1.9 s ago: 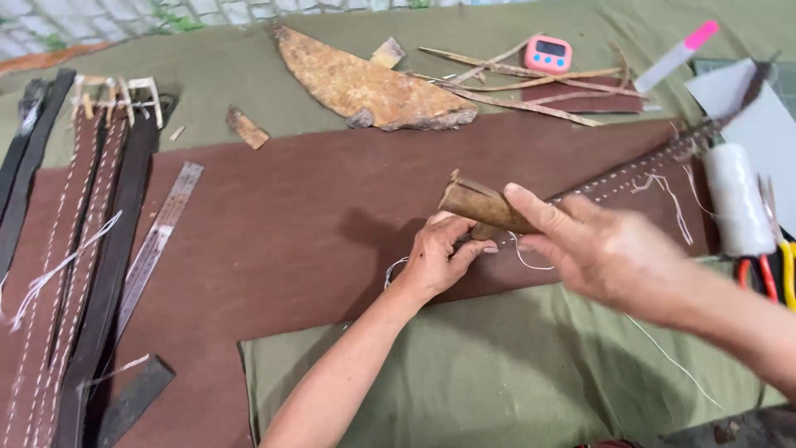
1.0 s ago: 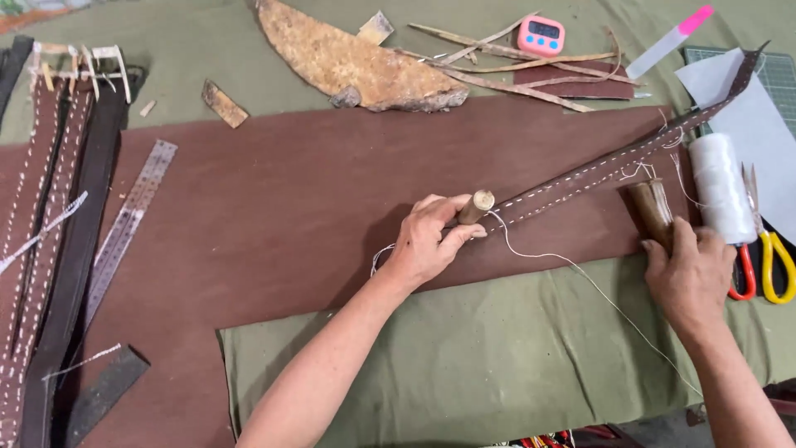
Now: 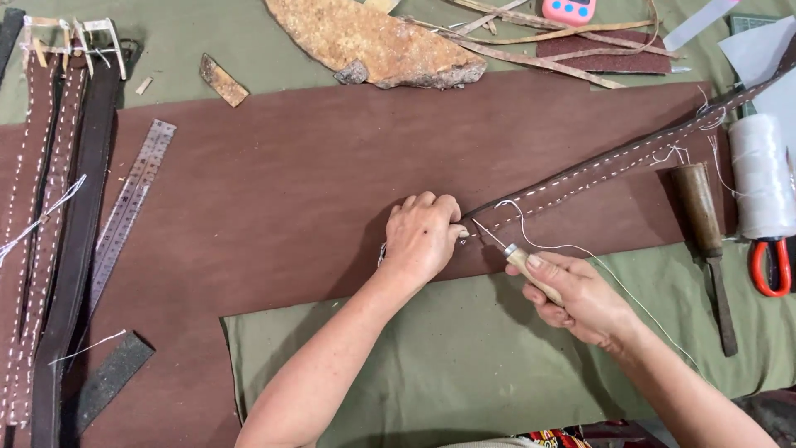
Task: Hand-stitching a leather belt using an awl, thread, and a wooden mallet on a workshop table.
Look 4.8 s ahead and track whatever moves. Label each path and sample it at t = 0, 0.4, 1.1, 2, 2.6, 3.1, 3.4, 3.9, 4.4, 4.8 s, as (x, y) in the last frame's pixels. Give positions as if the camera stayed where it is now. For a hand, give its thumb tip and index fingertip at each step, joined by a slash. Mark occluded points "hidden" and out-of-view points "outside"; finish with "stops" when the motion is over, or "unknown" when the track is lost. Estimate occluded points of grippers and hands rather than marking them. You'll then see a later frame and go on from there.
wooden-handled awl: (516, 256) (524, 250) (510, 248) (517, 262) (512, 256) (515, 274) (522, 271) (515, 257) (514, 254) (504, 242)
brown leather belt with white stitching: (597, 171) (596, 169) (596, 166) (592, 177) (587, 167) (586, 169) (583, 169) (576, 171) stops
left hand: (457, 235)/(451, 223) (460, 233)/(457, 225) (463, 229)/(461, 226) (459, 228)/(458, 224) (458, 230)/(454, 224) (462, 224)/(455, 224) (452, 229)/(455, 220) (451, 231)/(453, 219) (450, 231)/(452, 219) (436, 227)/(435, 209)
right hand: (528, 257)/(512, 273) (532, 269)/(533, 242) (515, 262)/(516, 245) (530, 266)/(522, 271) (516, 271)/(519, 252) (517, 292)/(522, 273) (527, 283)/(532, 266) (520, 268)/(526, 253) (521, 265)/(524, 250) (511, 254)/(512, 239)

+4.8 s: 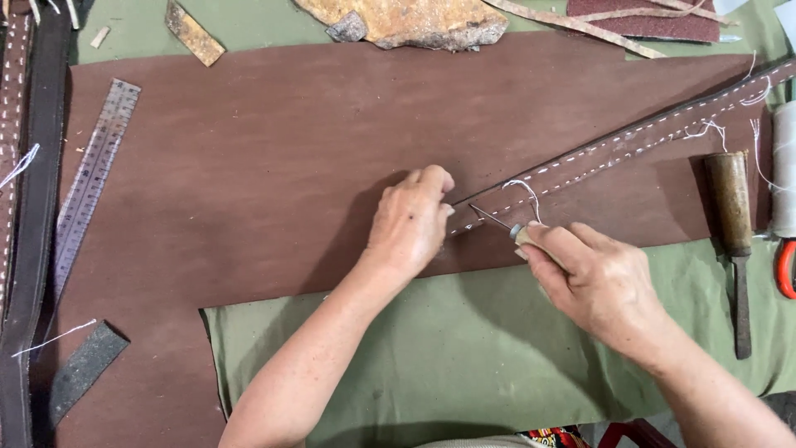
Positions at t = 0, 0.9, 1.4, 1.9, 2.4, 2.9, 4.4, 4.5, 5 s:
wooden-handled awl: (521, 234) (480, 169) (487, 180) (487, 176) (496, 180) (494, 164) (518, 255) (518, 254) (524, 244)
wooden-handled chisel mallet: (736, 238) (731, 222) (728, 214) outside outside (495, 207) (716, 239) stops
brown leather belt with white stitching: (602, 154) (594, 164) (659, 149) (625, 154) (653, 147) (652, 147) (611, 156) (617, 156) (619, 156)
left hand: (443, 210)/(443, 191) (492, 205)/(483, 192) (493, 207)/(472, 208) (487, 206)/(467, 206) (493, 212)/(485, 192) (475, 207)/(484, 198) (456, 227)/(450, 211) (457, 226)/(453, 212) (464, 221)/(462, 211)
right hand: (528, 248)/(531, 231) (606, 183)/(601, 138) (709, 228)/(738, 238) (738, 224)/outside outside/(761, 135) (551, 248)/(535, 175) (540, 272)/(531, 259) (536, 255)/(514, 269) (535, 265)/(539, 247)

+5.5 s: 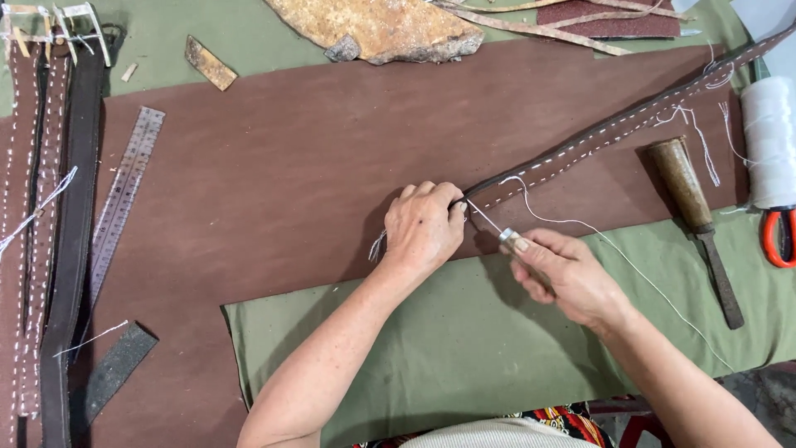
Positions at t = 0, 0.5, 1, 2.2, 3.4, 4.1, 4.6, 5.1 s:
wooden-handled awl: (510, 239) (497, 249) (507, 232) (495, 200) (516, 206) (500, 209) stops
brown leather belt with white stitching: (593, 142) (587, 138) (585, 138) (603, 123) (584, 117) (580, 117) stops
left hand: (456, 211)/(457, 202) (457, 214)/(450, 211) (458, 213)/(451, 211) (453, 170)/(449, 170) (436, 173)/(440, 173) stops
right hand: (516, 245)/(504, 248) (494, 262)/(505, 252) (509, 254)/(517, 242) (495, 225)/(499, 200) (518, 214)/(516, 204) (502, 219)/(502, 207) stops

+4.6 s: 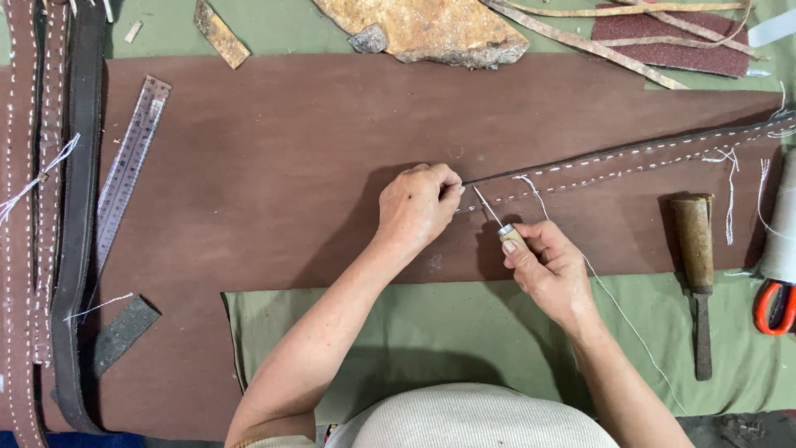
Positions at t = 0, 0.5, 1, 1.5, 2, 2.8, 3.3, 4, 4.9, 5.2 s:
wooden-handled awl: (509, 235) (512, 234) (510, 235) (479, 176) (478, 173) (477, 167) (494, 184) (491, 169) (479, 216) (511, 232)
wooden-handled chisel mallet: (699, 270) (699, 270) (699, 270) (699, 270) (699, 270) (703, 240) (515, 169) (550, 129) (706, 262) (706, 262)
brown leather belt with white stitching: (609, 164) (608, 163) (608, 163) (650, 152) (627, 157) (654, 160) (676, 162) (700, 143) (684, 158) (655, 154)
left hand: (454, 191)/(453, 192) (454, 191)/(454, 192) (453, 191)/(453, 193) (450, 193)/(452, 190) (468, 192)/(451, 198) (493, 189)/(488, 174) (500, 198)/(496, 196) (495, 189)/(493, 179) (503, 211)/(498, 197) (453, 192)/(441, 174)
right hand: (510, 244)/(510, 230) (512, 246)/(513, 229) (511, 244)/(511, 230) (498, 182)/(515, 187) (442, 167)/(460, 171) (681, 255)/(713, 230) (525, 230)/(509, 149) (586, 219)/(634, 156) (489, 236)/(500, 188) (517, 254)/(520, 230)

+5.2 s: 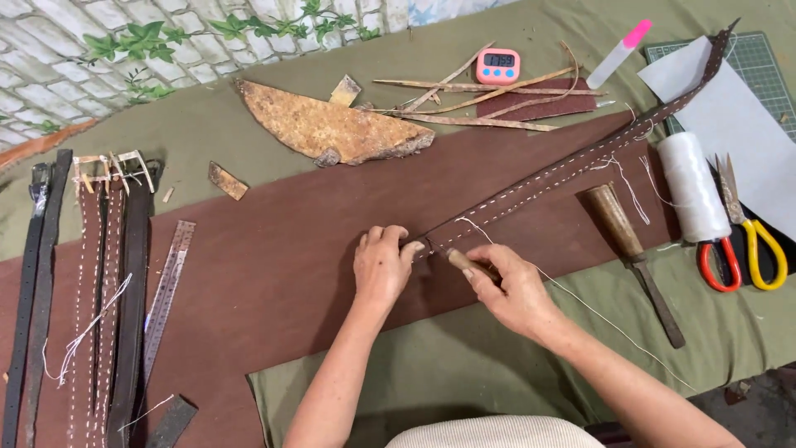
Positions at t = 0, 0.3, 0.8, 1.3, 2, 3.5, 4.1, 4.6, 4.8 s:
wooden-handled awl: (459, 260) (463, 277) (468, 267) (463, 264) (465, 259) (470, 257) (464, 263) stops
brown leather belt with white stitching: (547, 178) (550, 180) (527, 176) (518, 172) (539, 157) (514, 172) (513, 174) stops
left hand: (416, 247)/(403, 236) (423, 250)/(412, 245) (426, 246)/(419, 236) (426, 238)/(422, 234) (427, 233)/(427, 227) (425, 234)/(421, 223) (422, 237)/(424, 221) (420, 239)/(408, 219) (418, 239)/(410, 220)
right hand: (468, 276)/(465, 257) (464, 267)/(449, 282) (465, 285)/(471, 261) (466, 269)/(460, 264) (472, 264)/(459, 252) (471, 270)/(469, 245) (470, 265)/(461, 264) (465, 273)/(462, 253) (463, 277)/(461, 257)

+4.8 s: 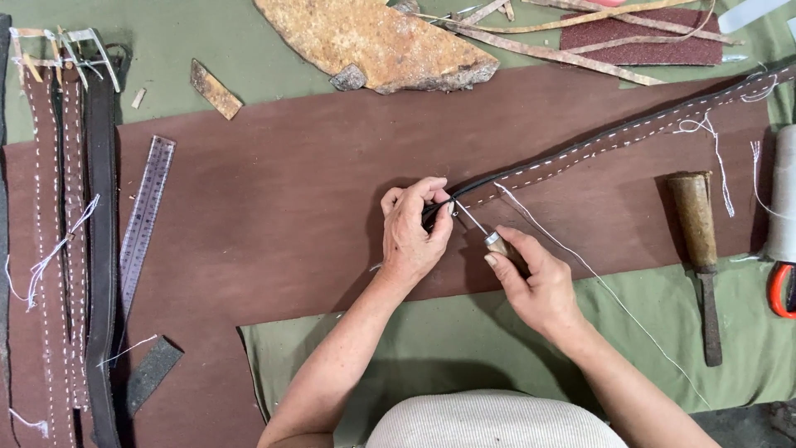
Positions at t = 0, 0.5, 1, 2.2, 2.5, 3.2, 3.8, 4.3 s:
wooden-handled awl: (496, 244) (489, 250) (494, 252) (580, 228) (474, 176) (476, 167) (492, 238) (493, 236)
brown leather belt with white stitching: (587, 148) (582, 145) (583, 146) (588, 148) (586, 146) (574, 149) (568, 151) (566, 152)
left hand: (449, 206)/(444, 183) (445, 206)/(441, 197) (449, 207)/(442, 198) (450, 210)/(440, 190) (452, 212)/(439, 193) (424, 211)/(426, 210) stops
right hand: (493, 259)/(495, 235) (483, 265)/(489, 241) (509, 256)/(493, 242) (540, 248)/(554, 228) (470, 202)/(467, 184) (467, 193)/(471, 168) (493, 251)/(485, 224) (492, 246)/(487, 219)

